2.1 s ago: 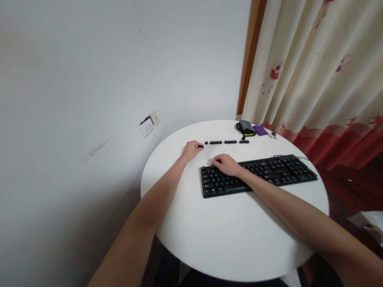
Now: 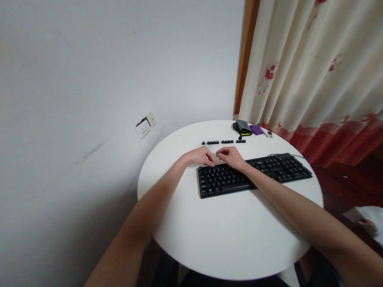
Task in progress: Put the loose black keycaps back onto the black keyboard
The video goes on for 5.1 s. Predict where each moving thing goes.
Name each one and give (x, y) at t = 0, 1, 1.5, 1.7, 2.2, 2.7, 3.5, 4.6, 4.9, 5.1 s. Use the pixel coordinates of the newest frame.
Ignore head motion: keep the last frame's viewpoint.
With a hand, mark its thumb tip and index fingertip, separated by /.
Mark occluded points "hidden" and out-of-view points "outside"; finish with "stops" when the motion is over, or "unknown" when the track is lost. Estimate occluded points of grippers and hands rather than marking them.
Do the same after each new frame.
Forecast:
black keycap: (217, 155) (216, 165) (216, 164) (216, 166) (215, 167) (216, 167) hidden hidden hidden hidden
black keycap: (203, 143) (203, 143) (203, 143) (203, 143) (203, 143) (203, 143) (203, 143) (220, 153) stops
black keycap: (208, 143) (208, 143) (208, 143) (208, 143) (208, 143) (208, 143) (208, 143) (223, 154) stops
left hand: (213, 167)/(216, 165) (215, 169)/(215, 166) (214, 166)/(214, 167) (215, 167)/(215, 166) (215, 168)/(214, 167) (215, 168)/(213, 167) (208, 146)/(205, 139) (223, 157)/(224, 153) stops
right hand: (218, 155)/(216, 155) (219, 165)/(218, 166) (218, 164)/(218, 167) (216, 166)/(217, 167) (216, 167)/(219, 168) (217, 167)/(218, 168) (215, 155)/(217, 164) (225, 156)/(225, 154) stops

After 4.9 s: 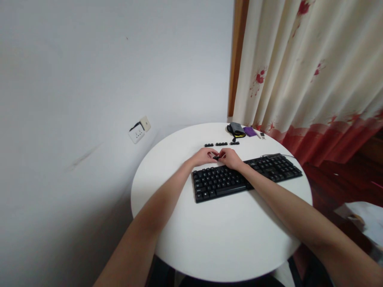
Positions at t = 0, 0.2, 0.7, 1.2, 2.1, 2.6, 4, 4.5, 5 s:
black keyboard: (248, 176) (248, 176) (248, 176) (248, 176) (248, 176) (248, 176) (244, 175) (238, 176) (238, 176)
black keycap: (214, 157) (214, 157) (214, 162) (217, 167) (216, 167) hidden hidden hidden hidden
black keycap: (217, 158) (217, 158) (218, 159) (219, 159) (220, 165) (219, 167) hidden hidden hidden
left hand: (217, 162)/(219, 156) (216, 160)/(218, 157) (213, 164)/(215, 163) (216, 168)/(219, 168) (217, 169)/(218, 168) (218, 169)/(218, 169) (221, 191)/(232, 165) (208, 149)/(209, 145) (208, 151)/(211, 145)
right hand: (220, 160)/(219, 158) (220, 160)/(219, 159) (219, 160)/(218, 159) (220, 160)/(217, 160) (224, 167)/(221, 166) (222, 167)/(221, 167) (228, 154)/(229, 157) stops

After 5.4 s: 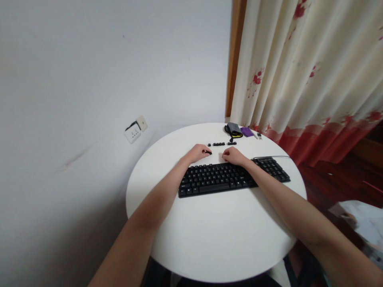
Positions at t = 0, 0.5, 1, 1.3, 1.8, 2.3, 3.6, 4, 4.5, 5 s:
black keycap: (207, 151) (213, 157) (214, 159) (215, 162) (213, 163) (214, 164) hidden hidden hidden hidden
black keycap: (210, 153) (217, 157) (217, 160) (218, 159) (217, 162) (217, 162) (218, 164) stops
left hand: (209, 155)/(212, 153) (218, 162)/(219, 162) (217, 164)/(219, 157) (216, 162)/(216, 161) (215, 163)/(215, 163) (216, 164)/(215, 164) (216, 165)/(215, 164) stops
right hand: (223, 157)/(223, 159) (217, 161)/(217, 160) (218, 162)/(218, 161) (219, 159)/(219, 159) (220, 163)/(218, 164) stops

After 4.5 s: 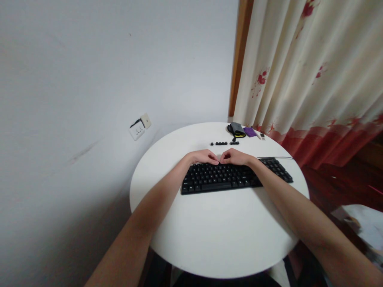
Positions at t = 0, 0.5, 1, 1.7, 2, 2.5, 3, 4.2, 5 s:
black keycap: (212, 144) (212, 144) (212, 144) (212, 144) (212, 144) (212, 144) (214, 142) (223, 153) (226, 162)
black keycap: (217, 143) (217, 143) (217, 143) (217, 143) (217, 143) (217, 143) (217, 143) (227, 153) (230, 160)
left hand: (219, 165)/(219, 164) (219, 166)/(217, 165) (219, 167)/(217, 166) (219, 166)/(217, 165) (212, 151)/(210, 152) (212, 148)/(210, 140) (217, 146)/(217, 144) (225, 155)/(226, 154) (228, 162)/(226, 162)
right hand: (221, 163)/(221, 164) (221, 164)/(221, 164) (222, 164)/(222, 164) (221, 165)/(221, 164) (221, 158)/(222, 164) (219, 159)/(220, 163) (220, 159)/(221, 162) (227, 158)/(226, 155) (231, 162)/(232, 161)

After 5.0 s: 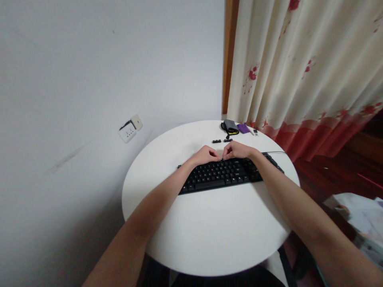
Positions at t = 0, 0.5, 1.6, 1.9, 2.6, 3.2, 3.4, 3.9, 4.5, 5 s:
black keyboard: (230, 171) (230, 171) (230, 171) (230, 171) (228, 172) (219, 173) stops
black keycap: (214, 142) (214, 142) (214, 142) (214, 142) (214, 142) (214, 142) (214, 142) (214, 142) (212, 148) (215, 152)
black keycap: (217, 141) (217, 141) (217, 141) (217, 141) (217, 141) (217, 141) (217, 141) (217, 141) (214, 149) (218, 153)
left hand: (221, 160)/(220, 160) (222, 160)/(221, 160) (221, 161)/(219, 162) (221, 160)/(218, 164) (225, 186)/(231, 157) (213, 186)/(224, 161) (221, 163)/(221, 155) (216, 144)/(214, 136) (213, 152)/(216, 150) (218, 157)/(219, 155)
right hand: (225, 160)/(225, 159) (226, 162)/(223, 160) (225, 162)/(223, 160) (225, 162)/(224, 160) (228, 152)/(229, 156) (225, 154)/(225, 157) (225, 155)/(225, 158) (223, 155)/(224, 158) (226, 156)/(225, 157) (220, 155)/(218, 154)

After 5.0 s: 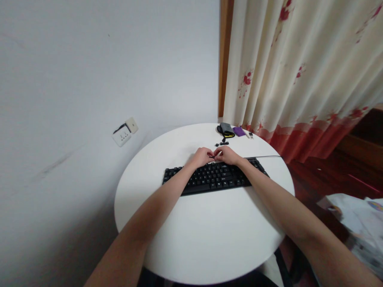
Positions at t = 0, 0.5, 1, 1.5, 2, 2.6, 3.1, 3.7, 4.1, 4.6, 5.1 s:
black keycap: (211, 155) (213, 156) (215, 162) (216, 164) (216, 164) (216, 164) hidden hidden hidden hidden hidden
black keycap: (214, 156) (216, 155) (220, 160) (219, 161) (220, 162) stops
left hand: (214, 161)/(215, 158) (215, 159)/(216, 157) (217, 162)/(216, 162) (218, 164)/(217, 163) (218, 164)/(217, 163) (219, 163)/(216, 164) (218, 163)/(217, 163) (218, 162)/(217, 163) (218, 163)/(218, 164) stops
right hand: (216, 159)/(214, 157) (219, 159)/(216, 158) (221, 160)/(220, 161) (221, 162)/(221, 162) (222, 163)/(221, 162) stops

